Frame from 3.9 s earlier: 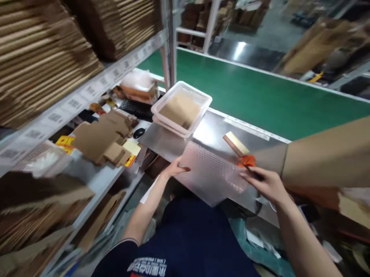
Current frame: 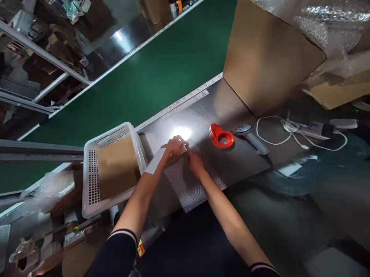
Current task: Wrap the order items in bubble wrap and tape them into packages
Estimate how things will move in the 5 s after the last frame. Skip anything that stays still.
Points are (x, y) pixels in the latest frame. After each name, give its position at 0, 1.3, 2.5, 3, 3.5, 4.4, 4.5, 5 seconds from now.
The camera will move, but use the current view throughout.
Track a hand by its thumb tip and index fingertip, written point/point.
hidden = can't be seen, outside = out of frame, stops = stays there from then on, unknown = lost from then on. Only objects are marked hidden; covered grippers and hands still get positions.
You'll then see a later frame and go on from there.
bubble wrap sheet: (192, 175) (192, 177) (192, 184) (193, 179) (191, 180) (181, 172) (178, 169) (177, 188)
slim beige product box: (178, 152) (177, 154) (177, 156) (182, 138) (174, 135) stops
black utility knife: (187, 151) hidden hidden (316, 184) (229, 165) (233, 166) stops
left hand: (181, 155)/(188, 144) (182, 156)/(187, 144) (181, 162)/(178, 160) (182, 137)/(176, 134) (172, 156)/(169, 156) (172, 163)/(176, 164) (177, 178)/(182, 177) (191, 227)/(192, 219)
right hand: (191, 158)/(188, 147) (237, 225)/(235, 212) unknown

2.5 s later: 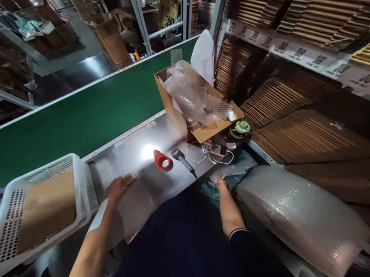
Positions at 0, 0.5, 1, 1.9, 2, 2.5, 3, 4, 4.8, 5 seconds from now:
bubble wrap sheet: (136, 206) (137, 201) (136, 202) (122, 196) (120, 193) (122, 213) (132, 200) (133, 200) (127, 191) (127, 187)
slim beige product box: (126, 180) (130, 163) (123, 160) (123, 160) (123, 160) (123, 160) (122, 160) (122, 175) (122, 176) (126, 173)
black utility knife: hidden (221, 186) (167, 181) (170, 182) stops
left hand: (127, 186)/(125, 184) (127, 162)/(123, 160) (119, 181)/(116, 181) (112, 189)/(118, 188) (117, 202)/(123, 201) (131, 252)/(134, 243) (145, 209)/(140, 201) (145, 198)/(141, 190) (138, 197)/(137, 192) (117, 183)/(115, 175)

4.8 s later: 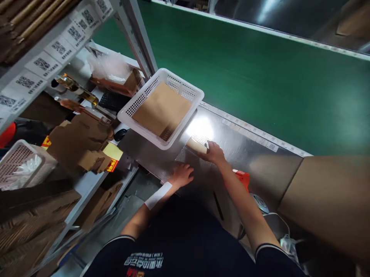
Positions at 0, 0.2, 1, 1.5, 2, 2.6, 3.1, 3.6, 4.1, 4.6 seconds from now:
bubble wrap sheet: (190, 160) (193, 159) (192, 166) (186, 167) (178, 169) (179, 168) (186, 167) (184, 164) (185, 167) (185, 169)
slim beige product box: (199, 148) (205, 152) (203, 152) (196, 153) (189, 158) (190, 158) (200, 152) (205, 150) (202, 153) (199, 157)
left hand: (191, 176)/(192, 170) (194, 150)/(198, 141) (194, 153)/(199, 146) (190, 163)/(195, 151) (195, 168)/(195, 161) (192, 160)/(192, 161) (191, 182)/(195, 172) (186, 186)/(190, 174) stops
right hand: (202, 151)/(207, 143) (211, 146)/(215, 144) (208, 163)/(206, 154) (201, 155)/(202, 153) (198, 167)/(194, 161) (197, 165)/(195, 161) (205, 158)/(203, 156) (204, 159)/(204, 154) (205, 159)/(209, 155) (200, 165)/(202, 162)

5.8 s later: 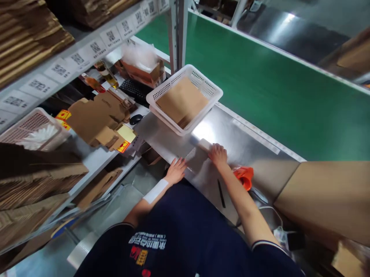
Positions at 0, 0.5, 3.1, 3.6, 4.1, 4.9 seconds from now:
bubble wrap sheet: (195, 158) (194, 165) (220, 164) (231, 162) (217, 146) (215, 161)
slim beige product box: (208, 148) (200, 161) (220, 164) (232, 161) (217, 146) (215, 161)
orange tape dispenser: (243, 178) (243, 178) (243, 178) (243, 178) (243, 172) (236, 177)
left hand: (184, 174)/(188, 165) (182, 174)/(187, 166) (220, 159)/(217, 155) (240, 161)/(231, 151) (225, 146)/(218, 131) (223, 156)/(227, 149)
right hand: (211, 153)/(213, 143) (201, 170)/(197, 165) (237, 171)/(230, 174) (244, 174)/(237, 174) (246, 174)/(239, 175) (239, 193)/(238, 193)

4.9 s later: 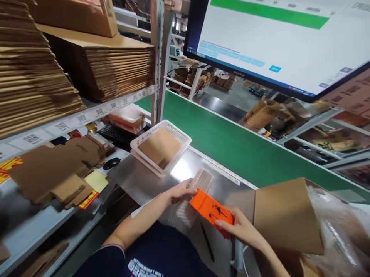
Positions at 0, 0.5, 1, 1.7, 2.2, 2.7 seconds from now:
bubble wrap sheet: (194, 197) (191, 193) (193, 189) (200, 197) (200, 202) (194, 204)
slim beige product box: (194, 197) (191, 193) (193, 189) (200, 197) (200, 202) (194, 204)
orange tape dispenser: (212, 212) (215, 214) (220, 215) (223, 212) (224, 216) (243, 240)
left hand: (198, 190)/(200, 185) (195, 191)/(198, 183) (194, 183)/(193, 176) (203, 185)/(204, 183) (206, 196)/(204, 188) (199, 197)/(201, 192)
right hand: (215, 222)/(215, 225) (219, 226)/(217, 228) (221, 231)/(224, 238) (228, 224)/(230, 230) (228, 226)/(230, 233) (246, 251)/(251, 256)

